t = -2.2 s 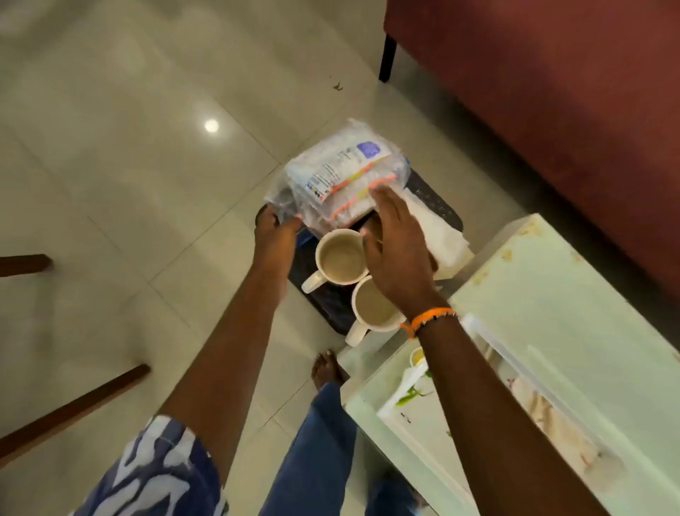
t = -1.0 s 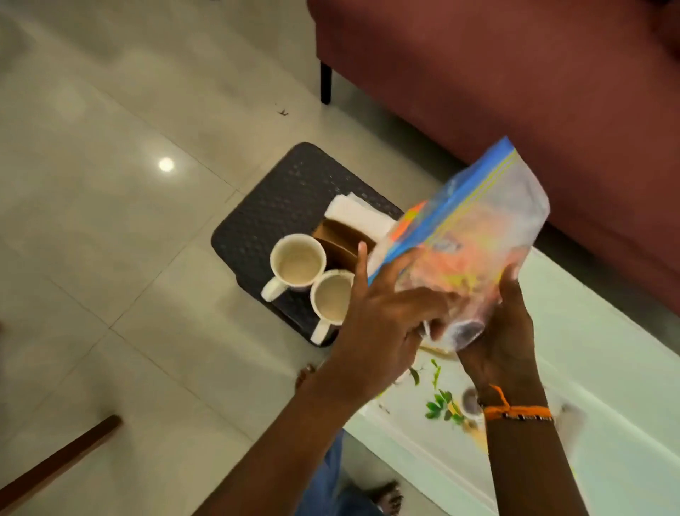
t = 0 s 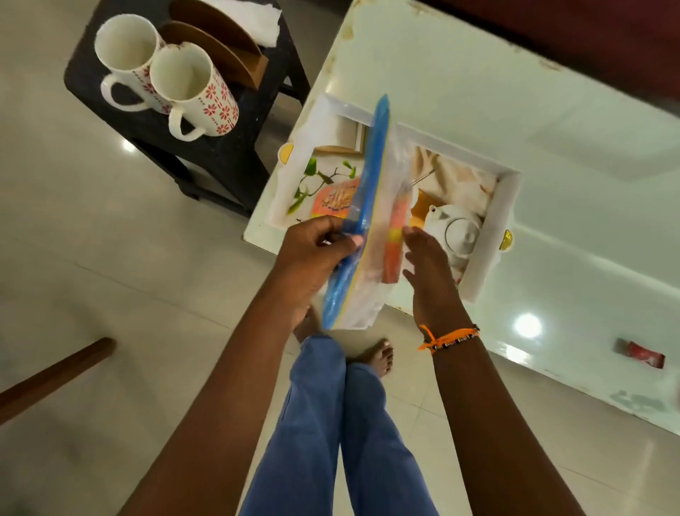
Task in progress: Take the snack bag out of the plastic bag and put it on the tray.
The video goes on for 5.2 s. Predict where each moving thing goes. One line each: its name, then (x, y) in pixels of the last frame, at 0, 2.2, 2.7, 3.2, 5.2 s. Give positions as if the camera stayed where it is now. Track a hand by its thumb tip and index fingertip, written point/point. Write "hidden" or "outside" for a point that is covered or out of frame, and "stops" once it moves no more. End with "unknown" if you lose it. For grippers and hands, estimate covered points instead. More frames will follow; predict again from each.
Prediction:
clear zip bag with blue seal: (367, 218) (381, 232) (412, 233) (404, 238) (404, 246)
orange Kurkure snack packet: hidden (422, 239) (477, 220) (518, 206) (515, 201)
left hand: (359, 238)/(365, 232) (401, 237)/(391, 253) (429, 246)/(423, 262) (420, 258)/(408, 270) (419, 256)/(414, 271)
right hand: (403, 227)/(396, 220) (445, 255)/(419, 221) unknown

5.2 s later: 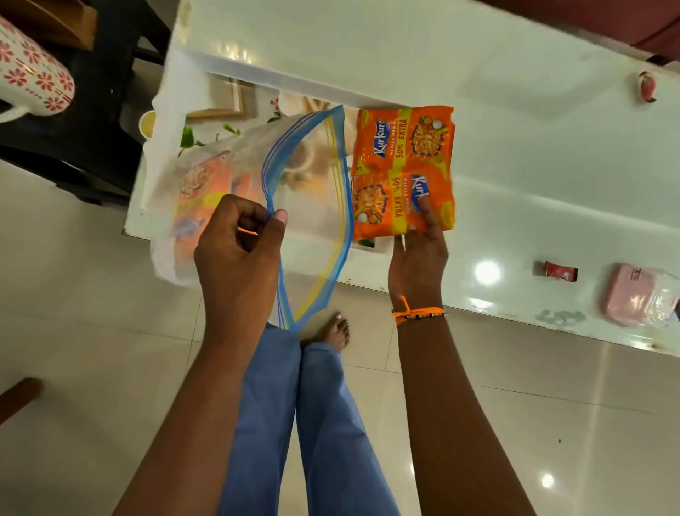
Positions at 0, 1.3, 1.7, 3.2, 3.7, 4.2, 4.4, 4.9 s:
clear zip bag with blue seal: (255, 197) (86, 218) (151, 189) (139, 227) (144, 216) (158, 204) (199, 202) (280, 227)
orange Kurkure snack packet: (402, 202) (393, 215) stops
orange Kurkure snack packet: hidden (204, 228) (362, 159) (330, 102) stops
orange Kurkure snack packet: hidden hidden (136, 225) (136, 240) (327, 186) (312, 208) stops
left hand: (280, 206)/(272, 223) (100, 191)/(124, 232) (188, 180)/(177, 221) (159, 245)/(173, 271) (167, 229)/(150, 260) (175, 219)/(190, 245) (222, 210)/(237, 236) (182, 202)/(166, 200)
right hand: (402, 239)/(408, 224) (144, 221)/(125, 223) (358, 145)/(347, 134) (158, 247)/(164, 272) (343, 167)/(353, 157) (343, 218)/(343, 197) (324, 282)/(329, 254) (328, 243)/(322, 247)

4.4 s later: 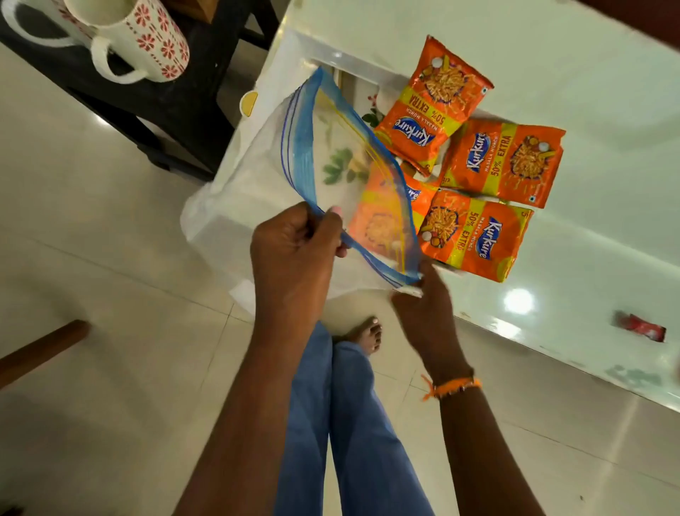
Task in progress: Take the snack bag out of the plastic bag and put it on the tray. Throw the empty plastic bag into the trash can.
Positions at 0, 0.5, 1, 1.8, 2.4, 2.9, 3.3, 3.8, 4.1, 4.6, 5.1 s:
clear zip bag with blue seal: (297, 191) (371, 229) (399, 254) (440, 255) (579, 279) (657, 446) outside outside outside outside outside
left hand: (333, 206)/(341, 236) (289, 190)/(269, 185) (340, 203)/(357, 204) (417, 195)/(408, 175) (601, 296)/(607, 262) outside outside outside outside outside outside
right hand: (395, 292)/(404, 263) (419, 256)/(417, 259) (505, 248)/(496, 223) (528, 296)/(551, 296) outside/(663, 354) outside unknown

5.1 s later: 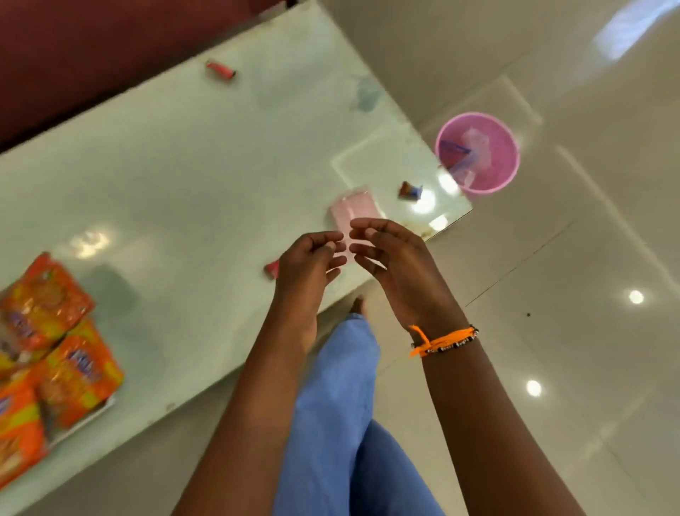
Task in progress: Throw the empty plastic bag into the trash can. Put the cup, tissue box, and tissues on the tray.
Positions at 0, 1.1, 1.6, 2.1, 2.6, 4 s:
left hand: (331, 246)/(346, 233) outside outside outside outside outside
right hand: (366, 234)/(349, 221) outside outside outside outside outside

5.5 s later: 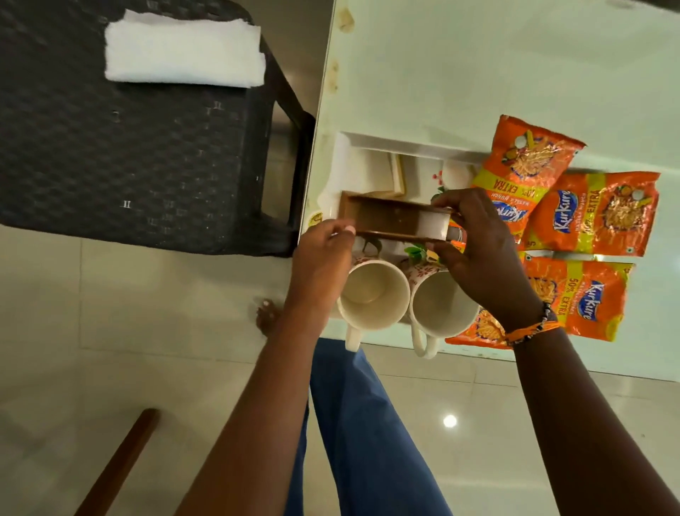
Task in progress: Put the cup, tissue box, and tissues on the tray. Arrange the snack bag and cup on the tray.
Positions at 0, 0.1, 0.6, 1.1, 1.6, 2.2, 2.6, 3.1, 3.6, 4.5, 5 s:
orange Kurkure snack packet: (591, 213) (591, 213) (591, 213) (591, 213) (591, 213) (591, 213) (591, 213) (573, 208) (555, 206) outside outside
orange Kurkure snack packet: (521, 176) (521, 176) (521, 176) (521, 176) (521, 176) (521, 176) (521, 176) (505, 175) (501, 182) outside outside
brown wooden tissue holder: (395, 218) (397, 226) (404, 238) stops
folded white tissues: (184, 51) (184, 51) (184, 51) (159, 46) (348, 180) (409, 236) (448, 244) stops
left hand: (346, 224)/(355, 214) (348, 227)/(359, 220) (298, 198)/(313, 185) (159, 136)/(167, 127) (292, 189)/(293, 160) (344, 234)/(361, 213) (440, 189)/(462, 180) (520, 216)/(517, 166) (550, 249)/(549, 190) (409, 390)/(424, 389) (329, 307)/(323, 291)
right hand: (429, 246)/(435, 203) (427, 254)/(431, 211) (361, 169)/(368, 150) (213, 55)/(219, 68) (399, 194)/(413, 158) (462, 250)/(465, 233) (534, 234)/(538, 212) (623, 224)/(642, 201) (645, 236)/(639, 234) (569, 353)/(567, 339) (556, 335)/(561, 326)

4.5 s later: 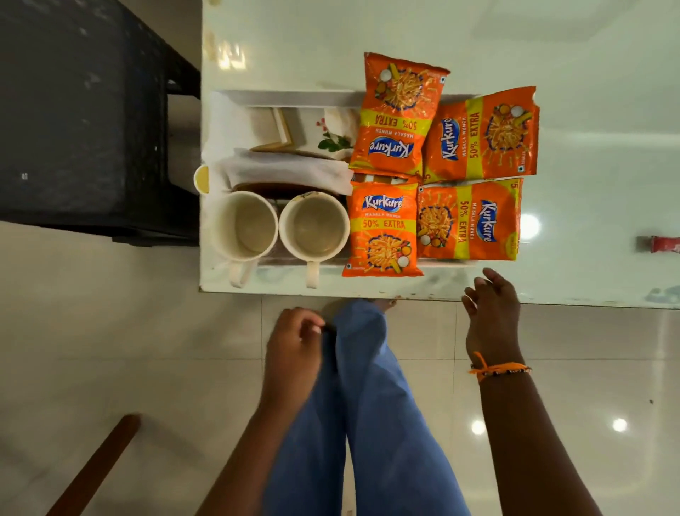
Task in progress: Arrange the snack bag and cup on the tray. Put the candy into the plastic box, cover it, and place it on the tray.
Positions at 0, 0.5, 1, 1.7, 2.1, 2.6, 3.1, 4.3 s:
white printed serving tray: (356, 179) (354, 178) (385, 168) (570, 98) (574, 94) stops
left hand: (311, 327)/(322, 322) (233, 258)/(230, 245) (258, 255)/(251, 241) (434, 183)/(428, 168) (449, 173)/(435, 158) (456, 192)/(445, 175) (657, 262)/(672, 260) outside
right hand: (478, 279)/(481, 268) (463, 262)/(467, 252) (493, 255)/(497, 243) (674, 194)/outside (677, 181)/outside outside outside outside

